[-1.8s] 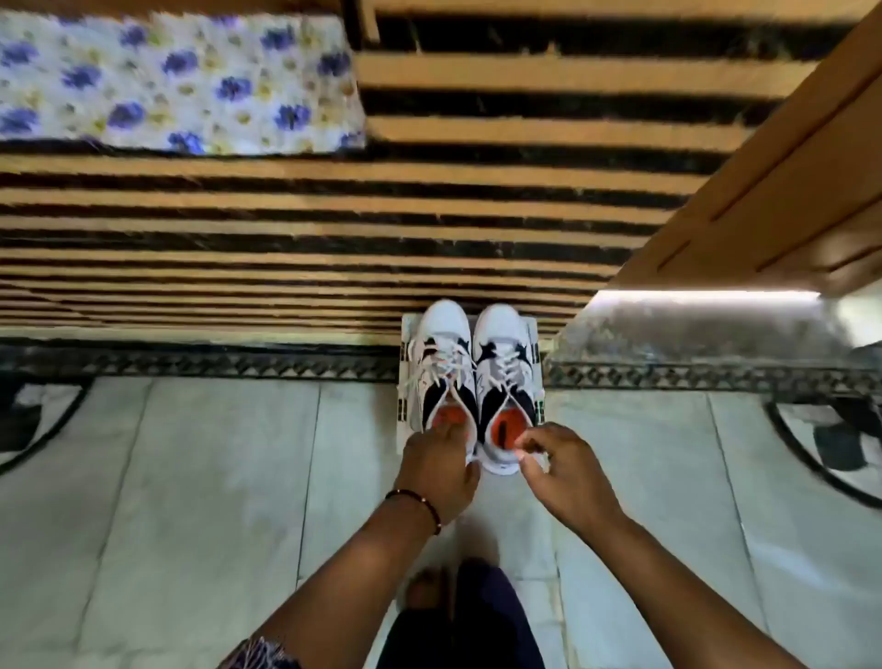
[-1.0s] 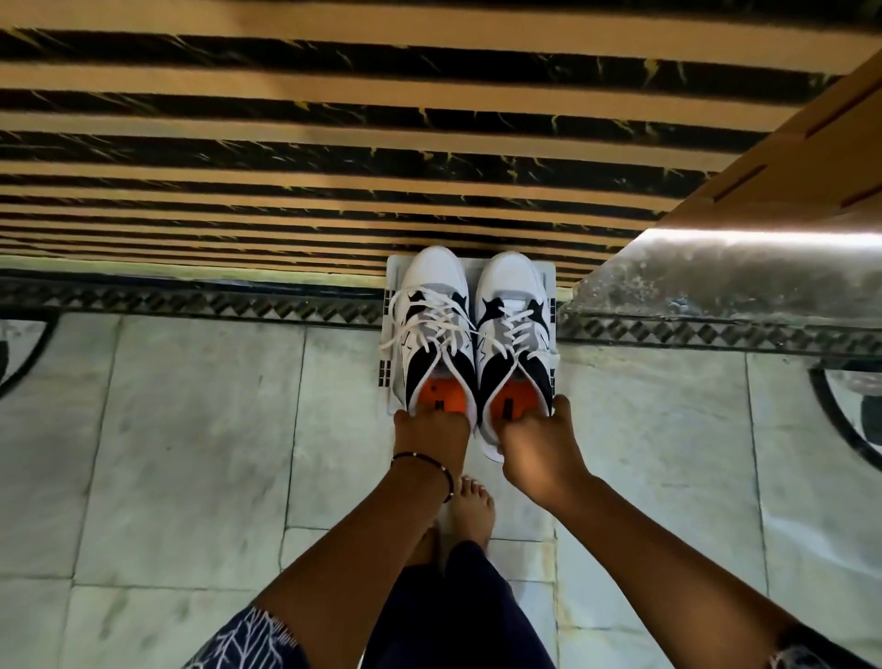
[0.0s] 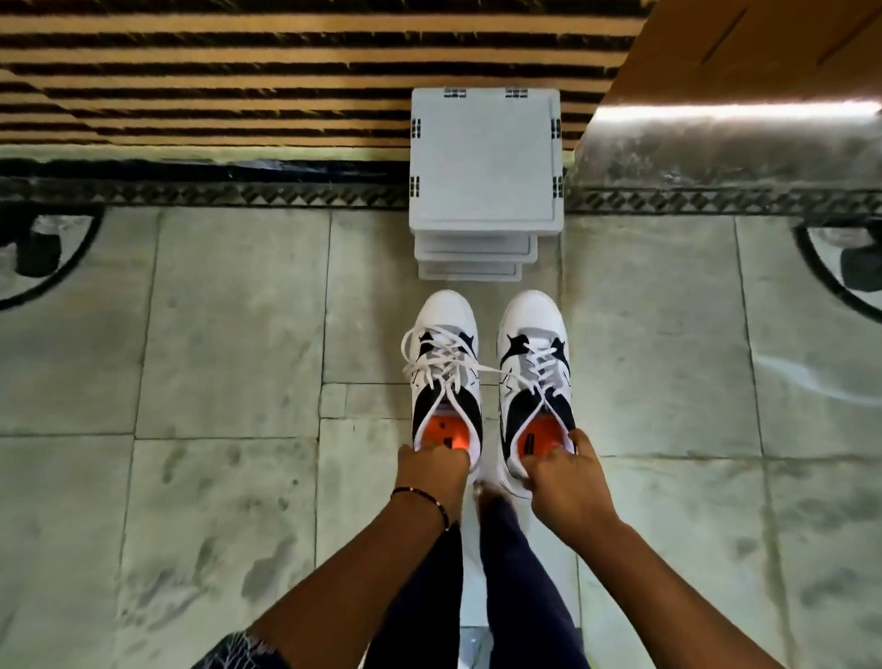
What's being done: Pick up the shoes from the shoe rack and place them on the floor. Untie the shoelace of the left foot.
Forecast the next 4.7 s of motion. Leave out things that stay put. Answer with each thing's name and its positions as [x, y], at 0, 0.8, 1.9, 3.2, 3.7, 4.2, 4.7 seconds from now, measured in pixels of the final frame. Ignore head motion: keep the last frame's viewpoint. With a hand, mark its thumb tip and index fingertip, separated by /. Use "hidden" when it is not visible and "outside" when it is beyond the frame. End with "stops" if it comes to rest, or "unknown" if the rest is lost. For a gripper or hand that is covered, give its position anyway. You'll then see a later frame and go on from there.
white and black sneaker (left foot): [446, 378] [448, 360] [449, 376] [447, 381] stops
white and black sneaker (right foot): [535, 386] [496, 356] [487, 381] stops
left hand: [440, 483]/[450, 469] [439, 418]/[444, 403] [448, 363]/[436, 367] [441, 361]/[453, 358] [451, 380]/[449, 373] [449, 366]/[457, 364] [412, 340]/[418, 345]
right hand: [552, 510]/[541, 501] [495, 422]/[490, 415] [487, 354]/[488, 347] [454, 361]/[449, 367] [454, 370]/[453, 373] [458, 367]/[453, 364] [482, 340]/[477, 353]

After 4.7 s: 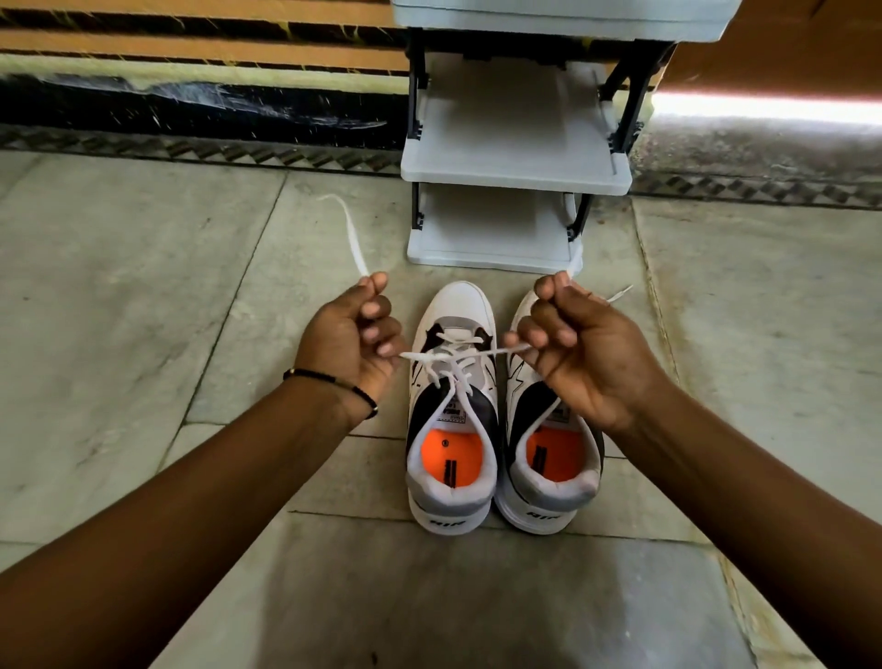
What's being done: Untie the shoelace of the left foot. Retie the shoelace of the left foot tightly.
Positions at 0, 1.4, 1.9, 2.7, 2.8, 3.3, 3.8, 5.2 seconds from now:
left hand: [373, 281]/[384, 278] [433, 388]/[426, 385] [399, 404]/[403, 415] [382, 394]/[398, 410] [382, 398]/[398, 412] [416, 338]/[438, 370] [429, 345]/[453, 331] [451, 358]/[449, 354]
right hand: [544, 279]/[535, 297] [478, 407]/[479, 412] [489, 404]/[474, 396] [540, 414]/[505, 396] [556, 435]/[523, 414] [488, 345]/[479, 375] [475, 334]/[455, 326] [455, 369]/[449, 360]

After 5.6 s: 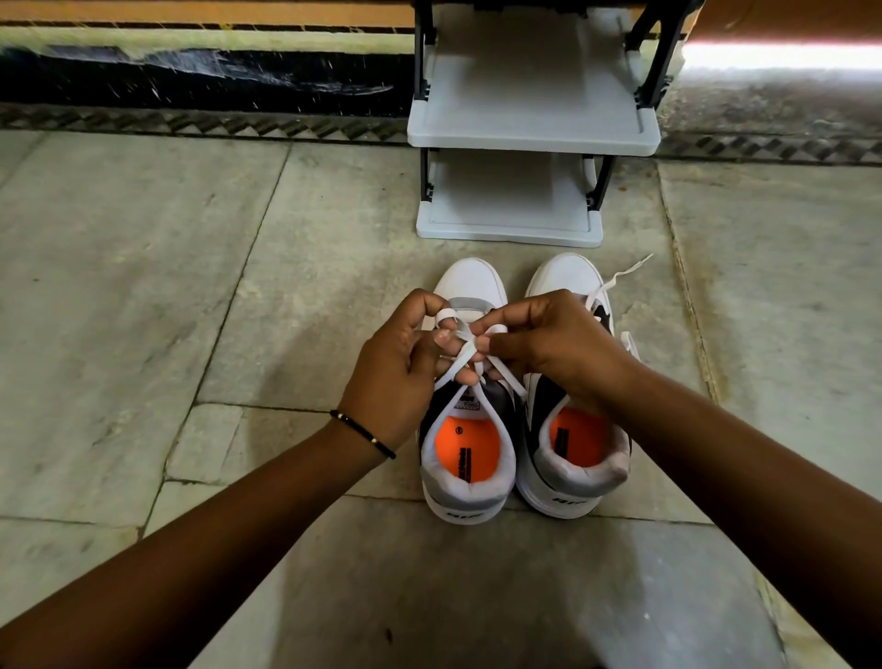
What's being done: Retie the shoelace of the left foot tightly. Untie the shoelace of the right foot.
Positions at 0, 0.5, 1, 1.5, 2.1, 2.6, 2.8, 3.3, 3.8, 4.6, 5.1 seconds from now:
left hand: [451, 320]/[463, 327] [458, 339]/[441, 301] [469, 361]/[459, 320] [456, 350]/[484, 337] [422, 333]/[432, 317] [387, 363]/[404, 324] [390, 356]/[404, 325] [466, 408]/[503, 358] [512, 395]/[524, 341] [564, 319]/[584, 328] [565, 347]/[588, 341]
right hand: [477, 342]/[468, 335] [471, 340]/[465, 333] [471, 355]/[462, 349] [468, 365]/[481, 361] [516, 319]/[527, 334] [535, 316]/[553, 331] [526, 321]/[542, 331] [585, 427]/[602, 397] [580, 441]/[614, 406] [576, 346]/[569, 362] [580, 330]/[578, 357]

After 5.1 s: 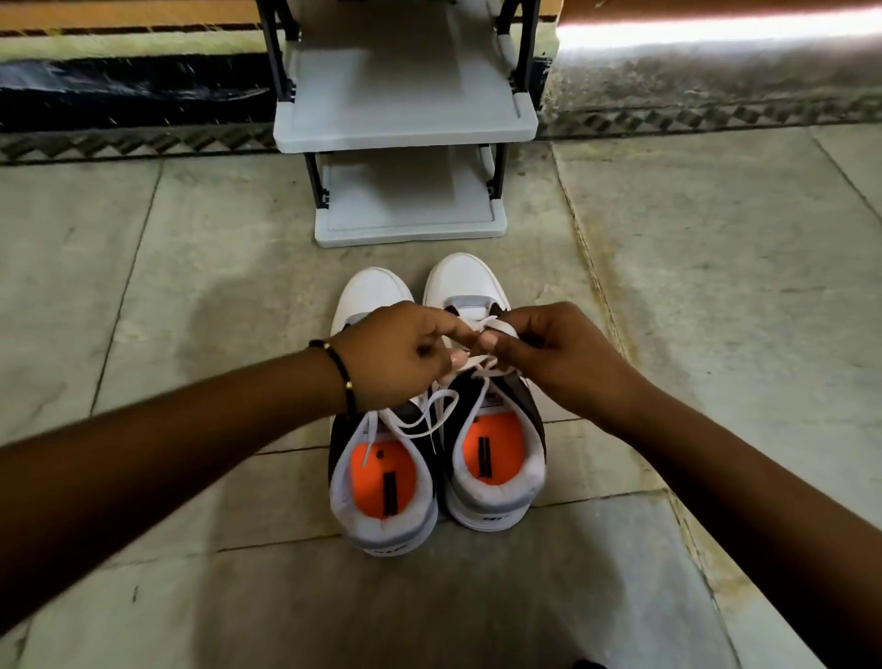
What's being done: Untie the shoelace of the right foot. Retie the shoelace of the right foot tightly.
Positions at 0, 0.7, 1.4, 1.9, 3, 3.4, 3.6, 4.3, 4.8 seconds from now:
white and black sneaker (right foot): [482, 389] [482, 394] [478, 399] [485, 402] [479, 395] [482, 396] [482, 398] [481, 399] [495, 402]
left hand: [467, 349]/[490, 338] [490, 344]/[456, 381] [490, 345]/[506, 361] [474, 311]/[474, 342] [453, 382]/[464, 349] [411, 355]/[440, 351] [404, 368]/[431, 369] [387, 382]/[417, 381] [438, 294]/[457, 325]
right hand: [478, 329]/[482, 356] [515, 295]/[516, 353] [514, 294]/[514, 353] [538, 286]/[530, 344] [502, 404]/[501, 379] [533, 377]/[534, 379] [541, 382]/[533, 381] [555, 382]/[544, 401] [524, 305]/[521, 333]

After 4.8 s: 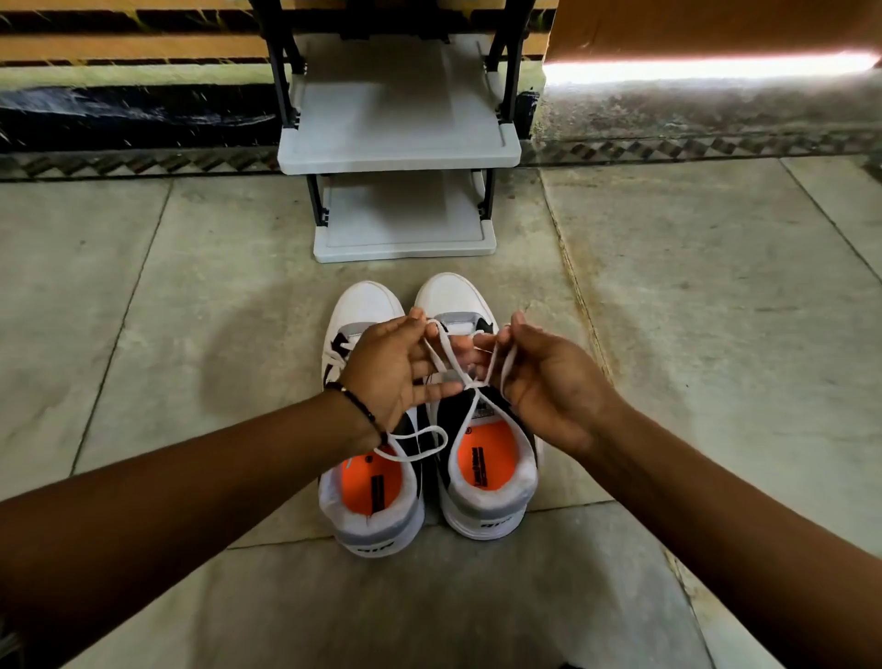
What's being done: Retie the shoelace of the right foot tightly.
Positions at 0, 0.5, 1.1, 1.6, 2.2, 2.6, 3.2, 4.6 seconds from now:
left hand: [425, 305]/[441, 333] [450, 352]/[479, 319] [469, 377]/[474, 374] [465, 374]/[468, 372] [464, 366]/[457, 341] [465, 360]/[457, 351] [467, 357]/[464, 357] [471, 363]/[480, 354]
right hand: [505, 316]/[500, 341] [476, 345]/[456, 335] [469, 335]/[464, 334] [468, 350]/[455, 324] [472, 356]/[464, 353] [473, 365]/[453, 362] [472, 369]/[452, 358] [472, 373]/[473, 369]

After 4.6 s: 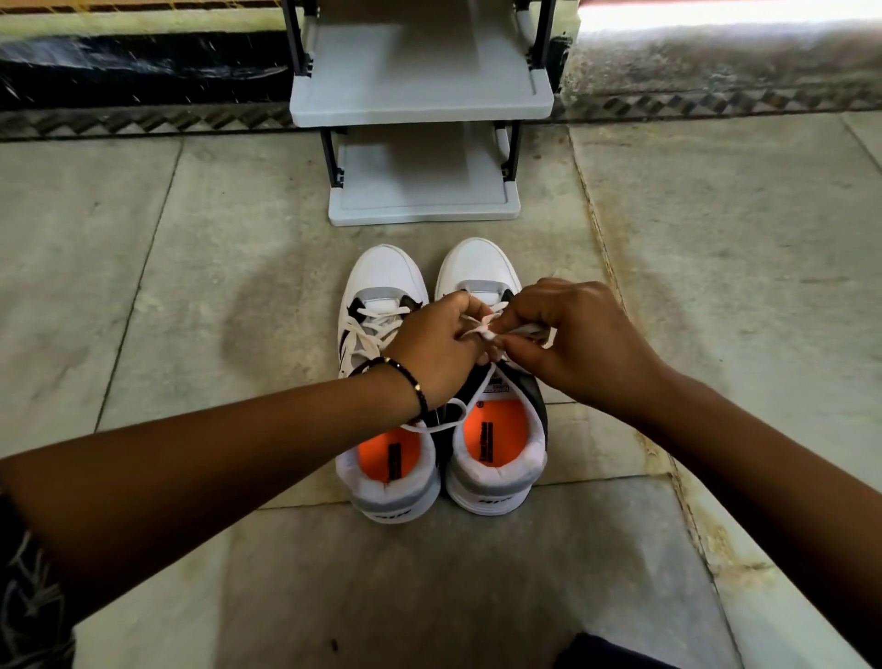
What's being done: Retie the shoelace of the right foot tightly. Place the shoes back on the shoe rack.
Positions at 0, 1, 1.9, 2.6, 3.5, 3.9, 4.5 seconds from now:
white and black sneaker (left foot): [384, 382] [384, 382] [384, 382] [384, 382] [389, 371] [388, 357] [316, 272]
white and black sneaker (right foot): [491, 375] [491, 379] [489, 381] [488, 384] [486, 381] [485, 355] [544, 239]
left hand: [494, 331]/[504, 322] [459, 328]/[412, 361] [470, 360]/[488, 324] [423, 351]/[429, 302] [406, 474]/[432, 423] [412, 461]/[433, 413] outside/[358, 511]
right hand: [496, 341]/[496, 337] [572, 353]/[545, 362] [511, 367]/[513, 347] [518, 379]/[531, 368] [462, 496]/[464, 461] [466, 492]/[471, 477] outside/[667, 583]

